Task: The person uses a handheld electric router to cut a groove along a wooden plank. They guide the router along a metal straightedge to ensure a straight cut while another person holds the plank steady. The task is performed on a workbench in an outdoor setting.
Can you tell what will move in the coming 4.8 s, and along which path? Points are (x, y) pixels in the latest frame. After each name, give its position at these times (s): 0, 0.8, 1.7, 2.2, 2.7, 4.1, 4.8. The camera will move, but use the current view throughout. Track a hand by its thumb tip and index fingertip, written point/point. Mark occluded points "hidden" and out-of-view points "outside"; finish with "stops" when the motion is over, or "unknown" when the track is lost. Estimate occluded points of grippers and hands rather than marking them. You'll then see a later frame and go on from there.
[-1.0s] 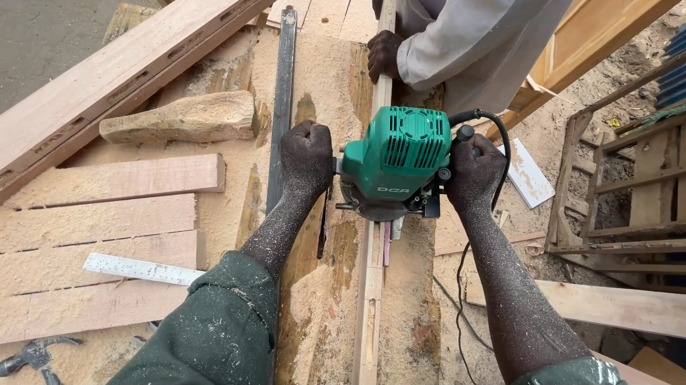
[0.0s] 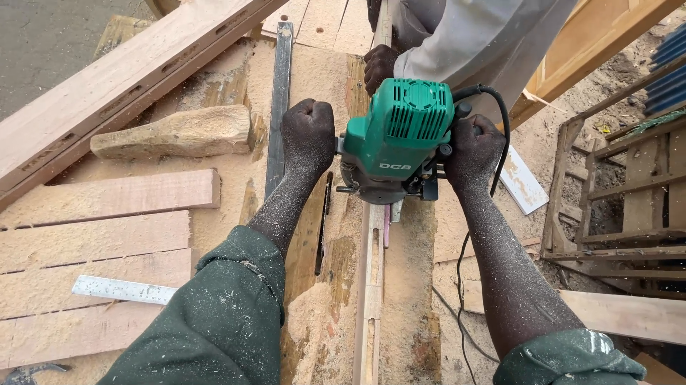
green electric router: (397, 139) (396, 176) (395, 146) (397, 160) (392, 170) (393, 169) (405, 154)
left hand: (318, 107)/(324, 124) (312, 144)/(320, 159) (317, 113)/(325, 129) (313, 125)/(320, 141) (311, 136)/(320, 154) (314, 136)/(321, 150) (315, 111)/(322, 133)
right hand: (459, 122)/(455, 137) (458, 156)/(457, 176) (458, 131)/(454, 145) (460, 142)/(455, 161) (457, 155)/(452, 171) (457, 156)/(451, 169) (472, 134)/(465, 152)

